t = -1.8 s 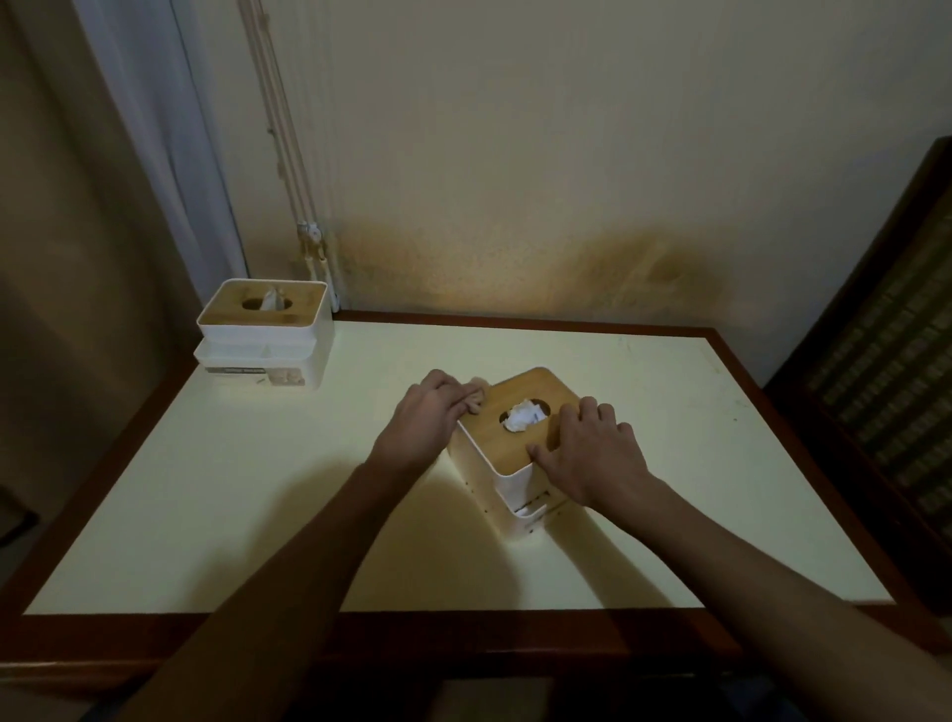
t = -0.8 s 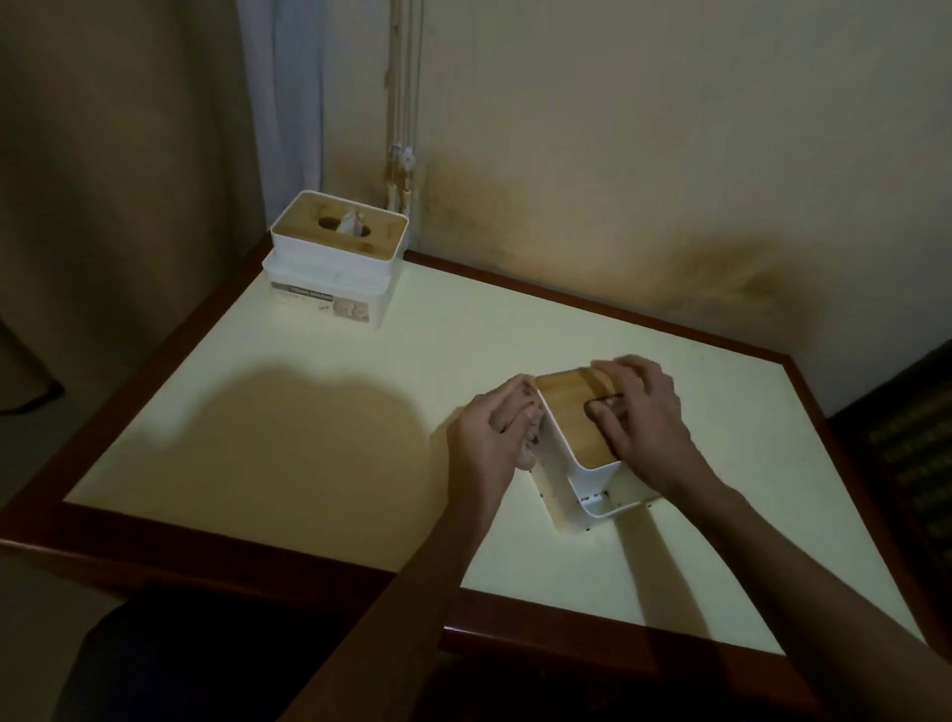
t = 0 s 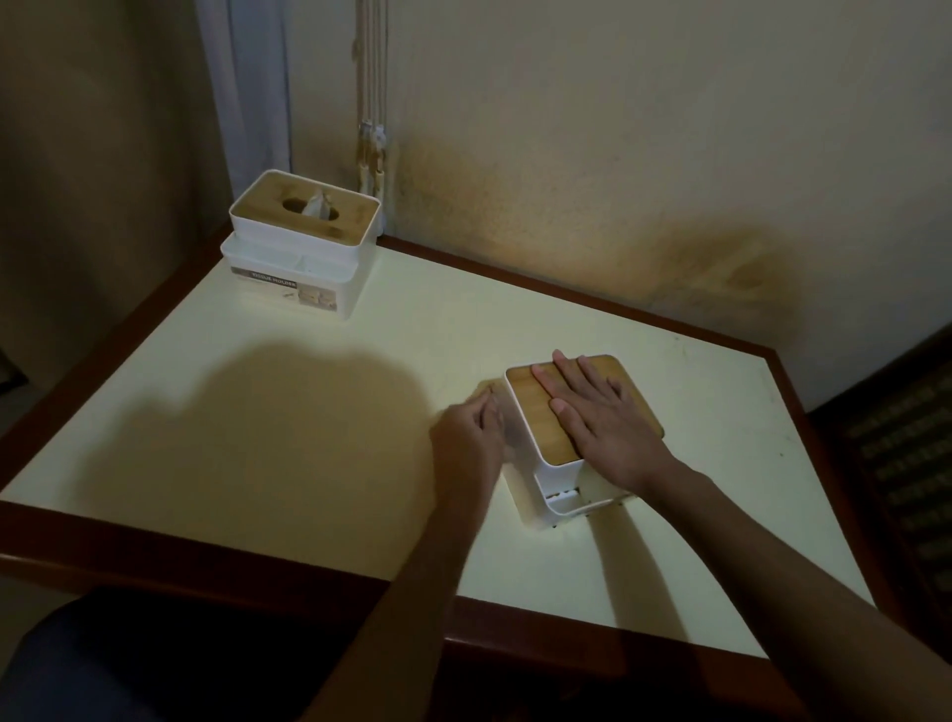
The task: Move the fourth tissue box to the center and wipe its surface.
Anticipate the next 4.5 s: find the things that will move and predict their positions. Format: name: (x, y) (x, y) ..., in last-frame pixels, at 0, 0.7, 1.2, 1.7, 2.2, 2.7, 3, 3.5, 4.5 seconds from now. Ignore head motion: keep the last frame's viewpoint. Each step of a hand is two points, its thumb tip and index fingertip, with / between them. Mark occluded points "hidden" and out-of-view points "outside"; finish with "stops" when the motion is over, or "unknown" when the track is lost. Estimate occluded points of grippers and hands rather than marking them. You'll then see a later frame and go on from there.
white tissue box with wooden lid: (577, 436) (577, 434) (579, 437) (578, 438) (597, 435) stops
crumpled beige cloth: (495, 417) (499, 431) (524, 501) (476, 452) (459, 416) (457, 411) (479, 409) (507, 396) (530, 411)
left hand: (489, 403)/(490, 397) (485, 421)/(489, 434) (522, 509)/(520, 515) (472, 416)/(486, 439) (458, 383)/(469, 379) (455, 387)/(460, 372) (467, 391)/(477, 377) (502, 385)/(496, 355) (537, 402)/(535, 370)
right hand: (561, 400)/(539, 360) (560, 399)/(538, 361) (562, 401)/(541, 363) (560, 400)/(542, 363) (550, 390)/(560, 360) (589, 399)/(571, 375) (559, 406)/(567, 369) (584, 413)/(566, 378) (584, 413)/(567, 379)

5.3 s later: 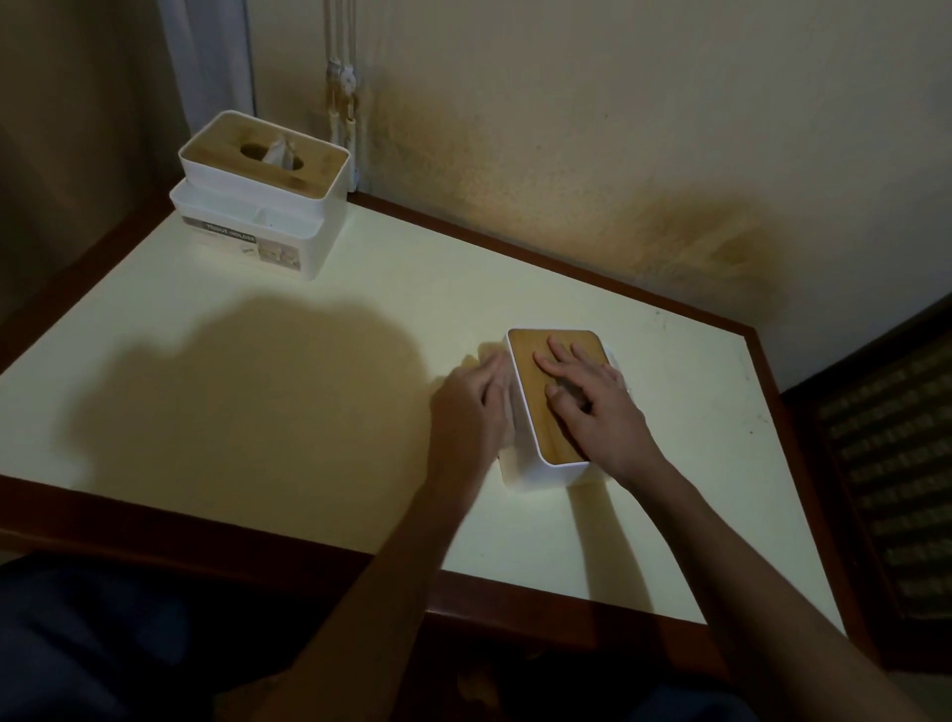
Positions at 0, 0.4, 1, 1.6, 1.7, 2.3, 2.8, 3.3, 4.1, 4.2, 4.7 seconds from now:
white tissue box with wooden lid: (559, 408) (556, 408) (557, 404) (548, 410) (550, 411) (550, 409) (550, 411) (572, 412) (591, 418) stops
crumpled beige cloth: (500, 390) (516, 471) (490, 383) (467, 463) (453, 442) (421, 420) (404, 431) (435, 418) (540, 447) (537, 441) (504, 425)
left hand: (495, 376)/(498, 355) (507, 447)/(511, 419) (475, 361)/(484, 375) (456, 437)/(468, 411) (439, 424)/(447, 395) (422, 432)/(413, 378) (407, 443)/(400, 396) (436, 423)/(436, 377) (561, 473)/(566, 426) (554, 462)/(556, 416) (526, 457)/(527, 427)
right hand: (550, 382)/(534, 347) (553, 385)/(537, 350) (552, 384)/(537, 350) (551, 384)/(536, 349) (548, 384)/(542, 339) (527, 375)/(540, 337) (537, 378)/(551, 353) (575, 405)/(578, 358) (592, 419)/(584, 371) stops

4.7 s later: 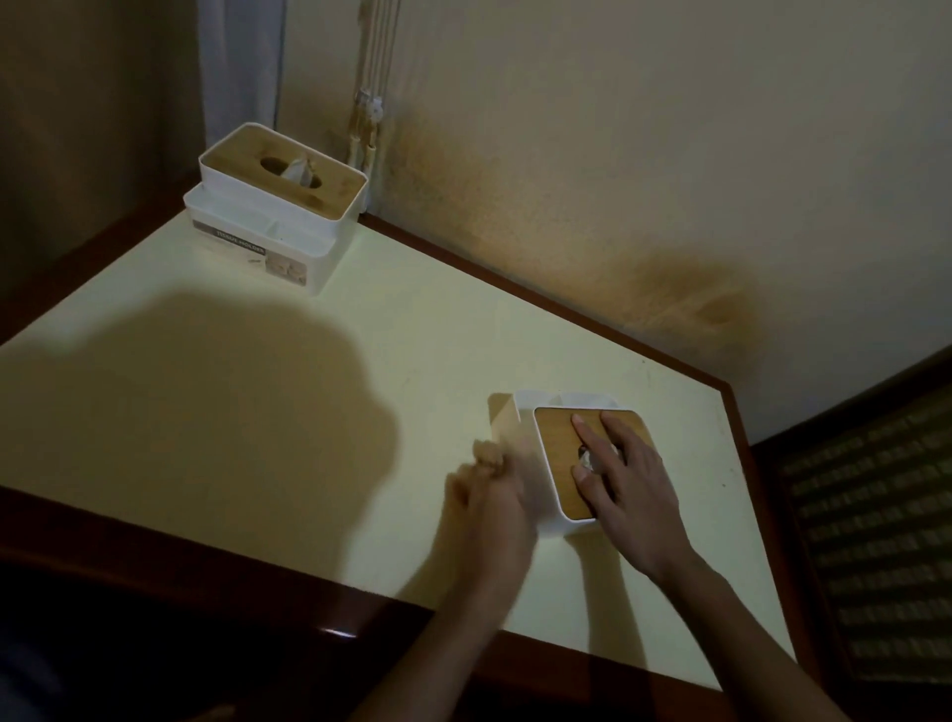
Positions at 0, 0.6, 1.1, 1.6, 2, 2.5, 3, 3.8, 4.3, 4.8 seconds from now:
crumpled beige cloth: (492, 462) (490, 399) (505, 534) (446, 483) (445, 471) (440, 460) (441, 454) (463, 451) (472, 443) (494, 425)
left hand: (512, 496)/(514, 466) (488, 411)/(497, 408) (520, 563)/(530, 549) (451, 505)/(444, 441) (432, 493)/(434, 431) (430, 472)/(423, 429) (431, 468)/(424, 425) (455, 460)/(449, 405) (453, 441)/(464, 419) (515, 425)/(503, 397)
right hand: (583, 465)/(580, 415) (584, 467)/(578, 420) (584, 466)/(583, 419) (559, 419)/(580, 417) (551, 447)/(545, 424) (553, 423)/(578, 395) (563, 433)/(580, 399) (581, 453)/(582, 409) stops

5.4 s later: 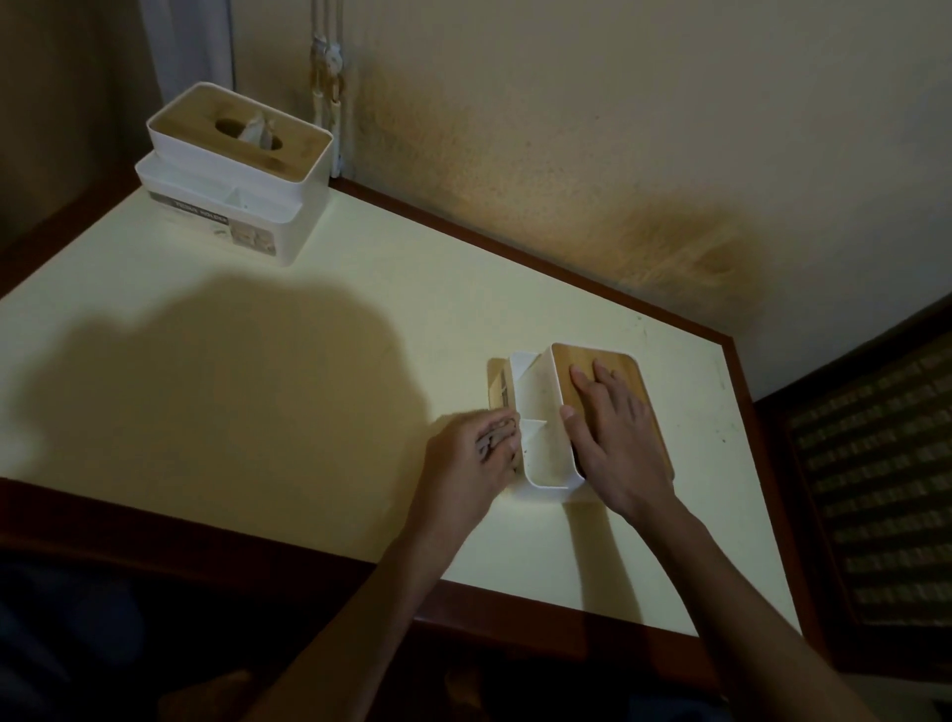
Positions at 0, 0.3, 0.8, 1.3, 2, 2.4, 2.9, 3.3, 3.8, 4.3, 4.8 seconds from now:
crumpled beige cloth: (498, 436) (505, 417) (515, 458) (487, 391) (502, 483) (520, 353) (539, 373) (536, 374) (538, 375) (536, 385) (529, 391)
left hand: (514, 437)/(512, 408) (501, 421)/(511, 397) (506, 467)/(531, 439) (488, 389)/(487, 363) (504, 491)/(507, 492) (533, 378)/(530, 347) (525, 382)/(531, 360) (530, 397)/(538, 382) (541, 383)/(538, 359) (536, 387)/(533, 380) (539, 402)/(537, 394)

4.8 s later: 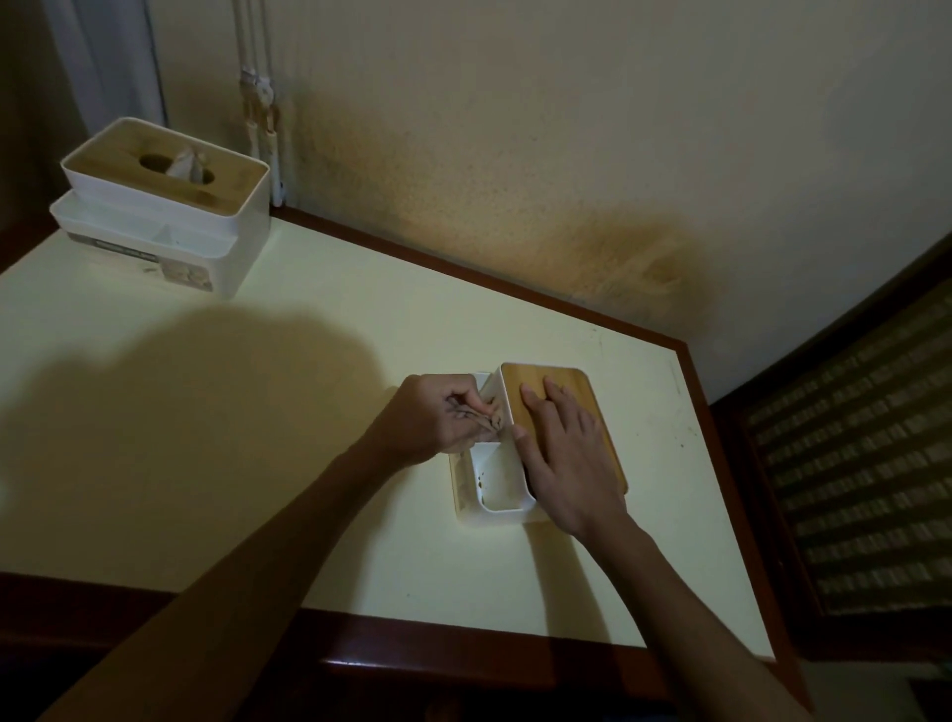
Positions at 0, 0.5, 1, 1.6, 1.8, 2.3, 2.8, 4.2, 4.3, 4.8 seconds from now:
crumpled beige cloth: (479, 415) (488, 369) (488, 409) (493, 450) (503, 484) (503, 489) (507, 493) (523, 492) (521, 493) (538, 494)
left hand: (489, 426)/(487, 418) (487, 366)/(491, 357) (488, 410)/(485, 405) (493, 426)/(479, 413) (495, 438)/(481, 426) (471, 436)/(491, 420) (510, 497)/(507, 443) (496, 453)/(495, 445) (495, 455)/(495, 442) (496, 469)/(488, 466)
right hand: (522, 425)/(526, 382) (521, 422)/(523, 380) (522, 422)/(524, 382) (546, 414)/(525, 382) (545, 415)/(524, 385) (534, 424)/(524, 381) stops

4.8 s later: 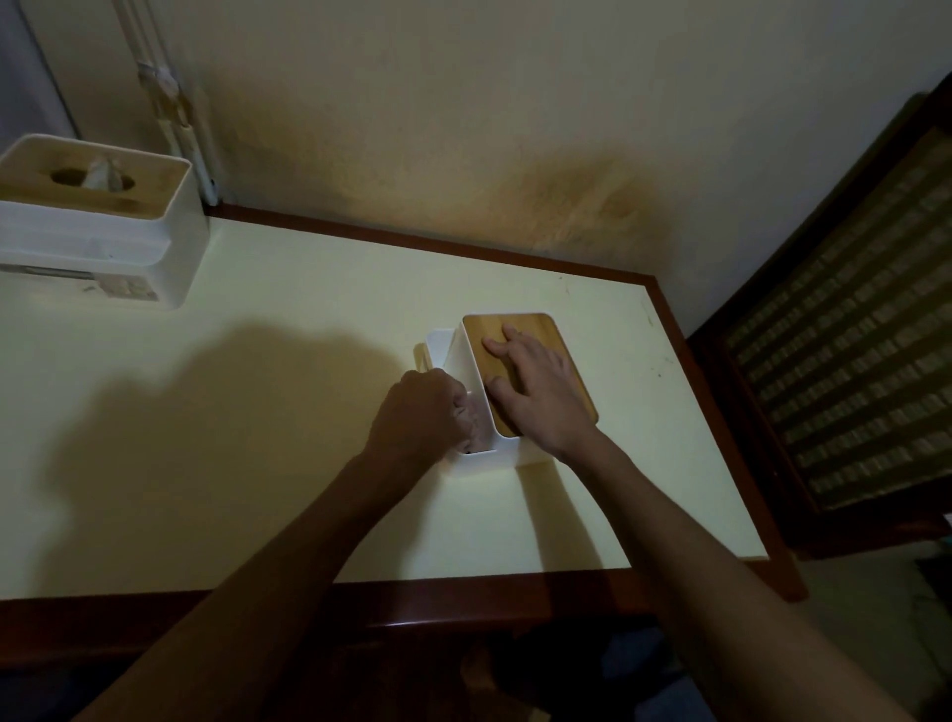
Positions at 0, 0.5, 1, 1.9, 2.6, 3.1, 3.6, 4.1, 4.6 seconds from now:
white tissue box with wooden lid: (509, 392) (512, 390) (511, 392) (472, 392) (487, 383) (480, 380) (474, 380) stops
crumpled beige cloth: (474, 424) (463, 410) (349, 341) (261, 397) (249, 447) (249, 447) (249, 447) (277, 421) (287, 434)
left hand: (467, 424)/(461, 423) (472, 377)/(466, 373) (350, 328)/(337, 320) (328, 426)/(312, 408) (427, 433)/(415, 388) (417, 340)/(391, 326) (348, 348)/(353, 333) (327, 418)/(329, 397) (325, 445)/(320, 400)
right hand: (492, 373)/(484, 334) (492, 374)/(482, 338) (492, 372)/(485, 338) (482, 409)/(444, 359) (505, 439)/(568, 383) (501, 413)/(532, 348) (509, 362)/(540, 305) (504, 367)/(516, 351) (509, 365)/(519, 333)

